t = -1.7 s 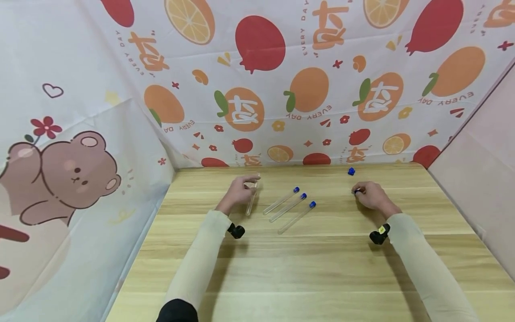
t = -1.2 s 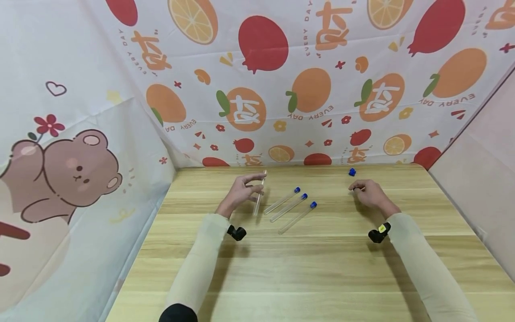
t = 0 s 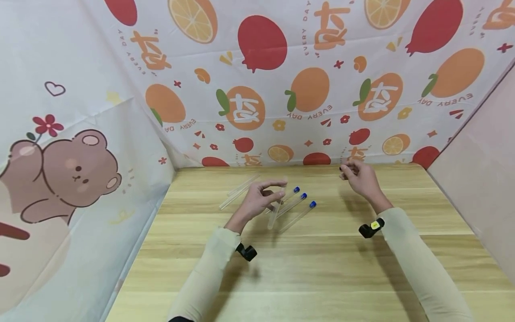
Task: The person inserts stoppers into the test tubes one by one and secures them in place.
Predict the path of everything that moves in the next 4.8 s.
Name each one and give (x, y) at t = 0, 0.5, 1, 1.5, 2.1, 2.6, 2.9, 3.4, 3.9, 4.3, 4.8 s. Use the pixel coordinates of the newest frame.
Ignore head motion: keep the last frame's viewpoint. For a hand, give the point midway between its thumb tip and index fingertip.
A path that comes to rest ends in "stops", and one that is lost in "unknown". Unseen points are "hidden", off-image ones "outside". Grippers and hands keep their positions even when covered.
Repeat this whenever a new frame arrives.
clear test tube: (278, 204) (280, 205) (283, 205) (283, 203) (284, 203) (285, 201) (285, 199) (288, 197) (290, 192) stops
blue stopper: (342, 169) (332, 160) (320, 157) (306, 161) (299, 169) (297, 172) (297, 170) (300, 166) (302, 161) stops
left hand: (272, 188) (275, 190) (278, 188) (280, 188) (281, 187) (281, 187) (281, 186) (283, 184) (283, 181) stops
right hand: (329, 167) (319, 159) (306, 154) (295, 158) (286, 165) (284, 169) (284, 169) (284, 170) (286, 163) stops

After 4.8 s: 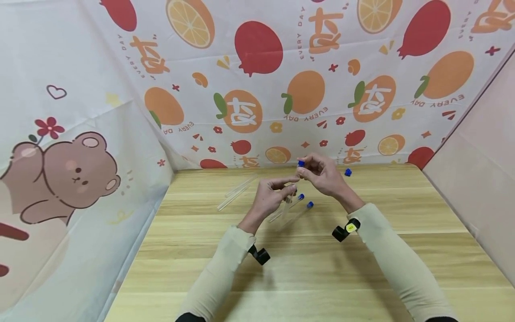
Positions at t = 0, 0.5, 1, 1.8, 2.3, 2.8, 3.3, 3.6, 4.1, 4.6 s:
clear test tube: (291, 194) (289, 192) (284, 181) (276, 182) (273, 186) (274, 190) (274, 193) (273, 194) stops
blue stopper: (301, 164) (299, 162) (296, 159) (287, 167) (286, 174) (289, 178) (288, 183) stops
left hand: (284, 183) (281, 184) (271, 178) (262, 184) (261, 187) (262, 190) (262, 192) (261, 193) (261, 194) (258, 189)
right hand: (285, 168) (283, 164) (279, 160) (272, 169) (275, 173) (279, 180) (279, 178) (279, 178) (279, 178) (287, 167)

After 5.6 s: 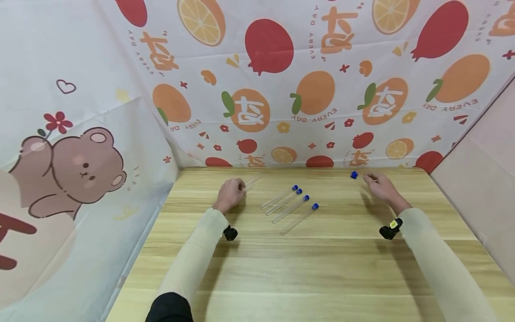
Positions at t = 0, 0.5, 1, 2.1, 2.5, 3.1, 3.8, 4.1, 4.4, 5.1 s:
clear test tube: (240, 193) hidden hidden (247, 194) (256, 196) (268, 200) (273, 208) (274, 207) (277, 208) (280, 209)
blue stopper: (353, 176) (353, 176) (353, 176) (351, 177) (352, 179) hidden hidden hidden (358, 183) (344, 171)
left hand: (231, 190) (234, 192) (234, 193) (237, 192) (250, 190) (260, 189) (265, 197) (268, 197) (270, 197) (272, 193)
right hand: (352, 174) (357, 180) (351, 178) (339, 178) (340, 181) (344, 182) (344, 181) (344, 182) (346, 186) (328, 173)

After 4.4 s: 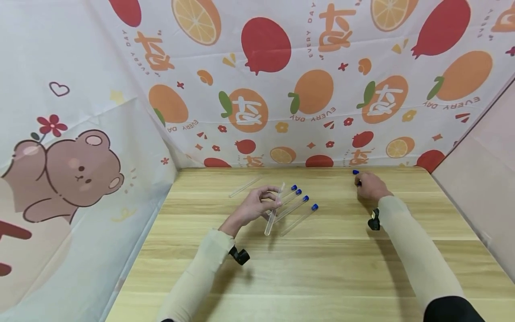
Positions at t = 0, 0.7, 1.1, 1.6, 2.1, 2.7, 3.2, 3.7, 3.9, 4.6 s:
blue stopper: (358, 183) (343, 171) (330, 164) (314, 161) (302, 162) (293, 166) (289, 173) (291, 177) stops
left hand: (269, 198) (270, 194) (271, 193) (271, 191) (271, 191) (273, 191) (274, 189) stops
right hand: (346, 186) (328, 173) (315, 168) (300, 163) (288, 161) (278, 166) (275, 171) (277, 175) (277, 179) (275, 180)

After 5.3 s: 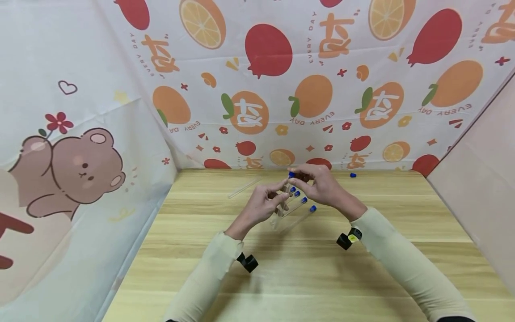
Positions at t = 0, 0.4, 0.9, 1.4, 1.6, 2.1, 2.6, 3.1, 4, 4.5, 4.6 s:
clear test tube: (282, 202) (283, 199) (285, 184) (284, 178) (282, 177) (274, 178) (269, 182) (270, 186) (271, 192) stops
blue stopper: (291, 174) (294, 170) (299, 161) (301, 154) (300, 154) (296, 160) (289, 166) (289, 173) (287, 181) stops
left hand: (276, 187) (279, 185) (274, 186) (264, 189) (260, 188) (252, 187) (248, 189) (249, 192) (248, 194) stops
right hand: (275, 178) (278, 174) (283, 165) (285, 157) (284, 157) (279, 162) (278, 168) (280, 175) (280, 182) stops

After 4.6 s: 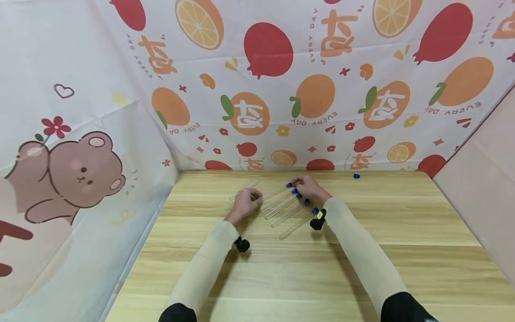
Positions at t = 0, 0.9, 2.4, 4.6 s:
left hand: (249, 199) (246, 194) (237, 186) (241, 184)
right hand: (281, 185) (285, 179) (346, 175) (377, 207)

